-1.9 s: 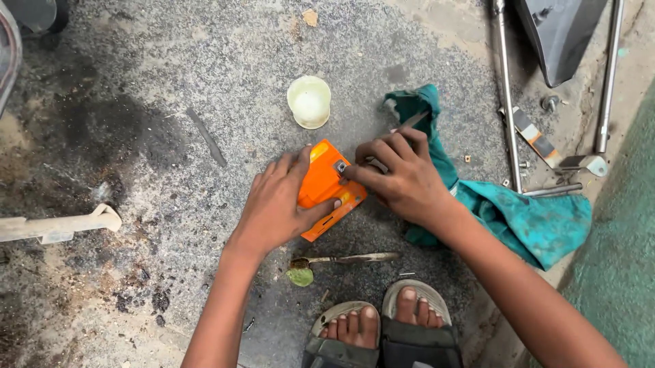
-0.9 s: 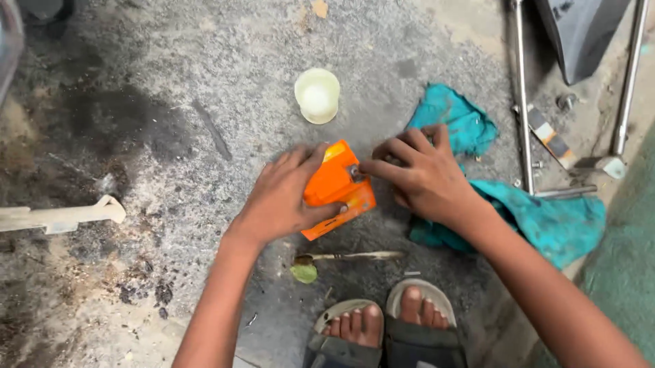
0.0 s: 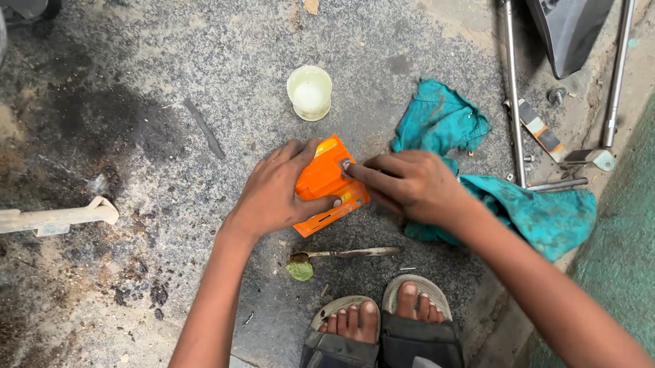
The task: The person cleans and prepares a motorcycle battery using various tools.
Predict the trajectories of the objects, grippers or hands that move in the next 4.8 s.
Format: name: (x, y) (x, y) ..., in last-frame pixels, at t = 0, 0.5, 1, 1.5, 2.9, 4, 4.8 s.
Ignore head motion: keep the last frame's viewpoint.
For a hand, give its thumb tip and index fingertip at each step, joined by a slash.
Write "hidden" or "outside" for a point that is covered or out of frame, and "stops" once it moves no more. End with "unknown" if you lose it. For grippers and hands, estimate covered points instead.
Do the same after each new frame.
orange motorcycle battery: (330, 186) (328, 184) (335, 187) (349, 181) (347, 162) stops
flat slotted metal strip: (374, 176) (373, 161) hidden hidden (346, 221) (338, 203) (335, 207)
left hand: (336, 205)/(312, 137) (334, 203)/(313, 137) (342, 209)/(316, 141) (366, 203)/(329, 157) (345, 211)/(307, 162) (348, 205)/(304, 158) (345, 203)/(301, 157)
right hand: (371, 186)/(352, 164) (380, 170)/(349, 153) (387, 140)/(389, 139) (387, 167)/(387, 162) (358, 232)/(345, 197) (362, 237)/(343, 184) (355, 246)/(336, 194)

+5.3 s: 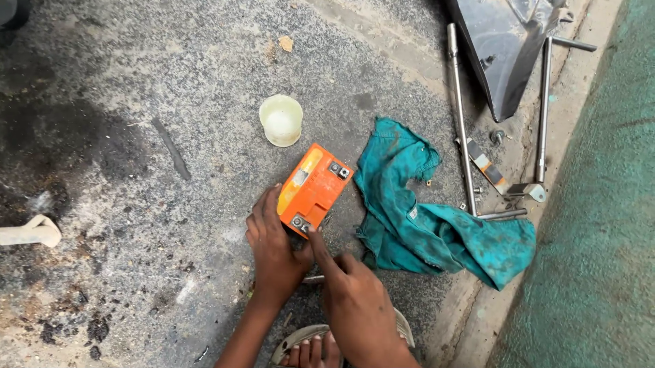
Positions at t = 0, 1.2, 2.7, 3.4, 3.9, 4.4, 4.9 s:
left hand: (314, 234)/(275, 187) (318, 231)/(275, 188) (296, 253)/(299, 214) (301, 252)/(302, 218) (301, 253)/(296, 208) (324, 250)/(272, 185) (324, 249)/(269, 184)
right hand: (332, 283)/(313, 230) (335, 264)/(316, 220) (319, 252)/(319, 223) (323, 251)/(319, 223) (323, 252)/(318, 224) (324, 247)/(323, 230) (337, 256)/(331, 235)

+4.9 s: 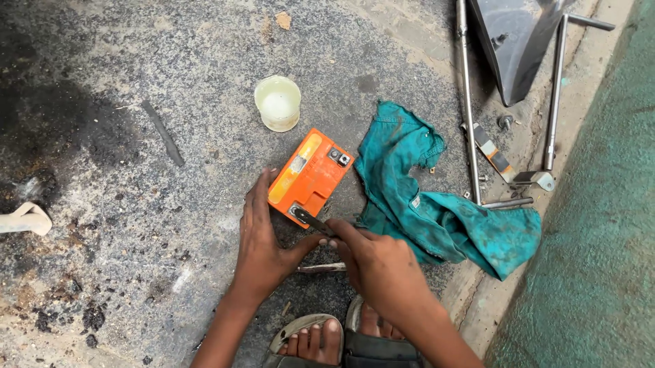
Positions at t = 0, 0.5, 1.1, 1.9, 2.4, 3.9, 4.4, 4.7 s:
flat slotted metal strip: (321, 227) (313, 224) (321, 234) (314, 234) (313, 237) (320, 234) (322, 234) (318, 227)
left hand: (323, 239)/(266, 171) (312, 225)/(273, 177) stops
right hand: (337, 247)/(331, 225) (330, 268)/(329, 218) (326, 273)/(334, 225) (321, 272)/(326, 227) (319, 273)/(321, 228) (327, 263)/(318, 222) (330, 257)/(322, 222) (328, 256)/(323, 225)

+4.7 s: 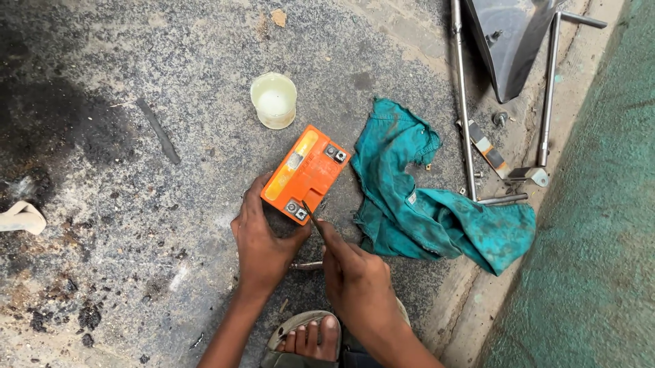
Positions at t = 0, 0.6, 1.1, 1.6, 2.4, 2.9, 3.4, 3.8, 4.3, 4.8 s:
orange motorcycle battery: (305, 175) (306, 173) (303, 173) (307, 177) (322, 195) (322, 179) (324, 162) (327, 137) stops
flat slotted metal strip: (316, 223) (312, 224) (311, 230) (308, 222) (358, 221) (350, 219) (348, 196) (355, 174) (337, 193) (357, 175)
left hand: (310, 224)/(265, 176) (311, 224)/(266, 174) (310, 223)/(264, 176) (309, 223)/(264, 176) (342, 216)/(291, 160) (333, 160)/(289, 133) (321, 150)/(295, 127) (345, 128)/(302, 100) (344, 121)/(306, 91) (341, 123)/(302, 94)
right hand: (327, 252)/(321, 221) (320, 252)/(315, 218) (318, 267)/(315, 224) (321, 253)/(314, 214) (355, 234)/(348, 240) (349, 230)/(347, 234) (346, 204)/(341, 207) (356, 186)/(355, 187) (341, 198)/(335, 199) (352, 188)/(350, 197)

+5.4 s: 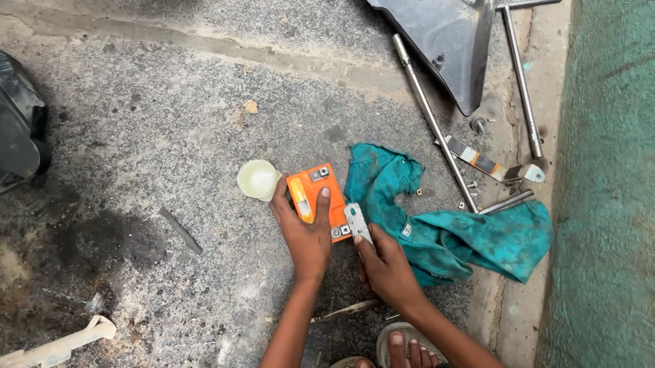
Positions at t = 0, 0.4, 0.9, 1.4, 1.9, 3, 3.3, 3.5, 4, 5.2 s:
orange motorcycle battery: (318, 203) (319, 205) (319, 204) (316, 205) (313, 207) (363, 192) stops
flat slotted metal strip: (358, 226) (356, 234) (361, 237) (357, 226) (344, 233) (376, 240) (390, 238) (379, 237) (382, 224) (386, 223)
right hand: (357, 240)/(359, 247) (352, 250)/(352, 253) (359, 245)/(365, 247) (355, 239)/(355, 247) (351, 246)/(347, 246) (386, 260)/(378, 237) (396, 256)/(389, 230) (387, 254)/(383, 234) (386, 246)/(387, 222) (389, 248)/(392, 220)

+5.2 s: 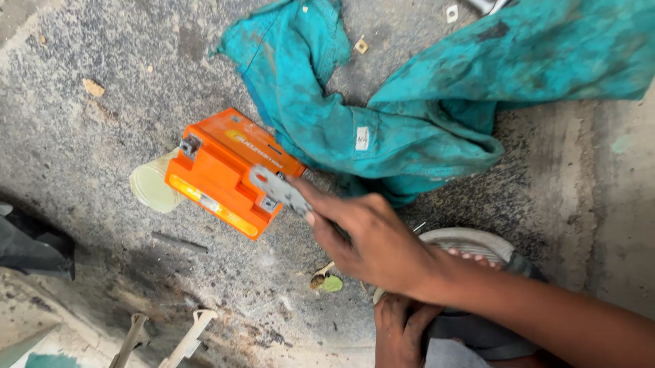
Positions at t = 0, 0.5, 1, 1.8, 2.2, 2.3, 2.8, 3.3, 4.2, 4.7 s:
orange motorcycle battery: (233, 173) (233, 173) (233, 173) (233, 173) (233, 173) (233, 173) (233, 173) (212, 187) stops
flat slotted metal strip: (286, 193) (292, 197) (286, 194) (286, 204) (278, 184) (279, 183) (334, 165) (322, 183) (319, 220) (285, 227)
left hand: (441, 328)/(436, 301) (430, 324)/(432, 304) (423, 320)/(421, 299) (422, 320)/(420, 301) (425, 319)/(426, 298) (423, 319)/(424, 296) (325, 294)/(300, 285) (213, 238)/(220, 173) (177, 249)/(110, 234) (269, 288)/(231, 262)
right hand: (314, 223)/(293, 179) (317, 221)/(297, 176) (314, 228)/(300, 183) (308, 226)/(288, 184) (307, 212)/(288, 171) (312, 218)/(295, 177) (346, 196)/(347, 189) (332, 207)/(335, 198) (369, 222)/(316, 210) (302, 214)/(305, 208)

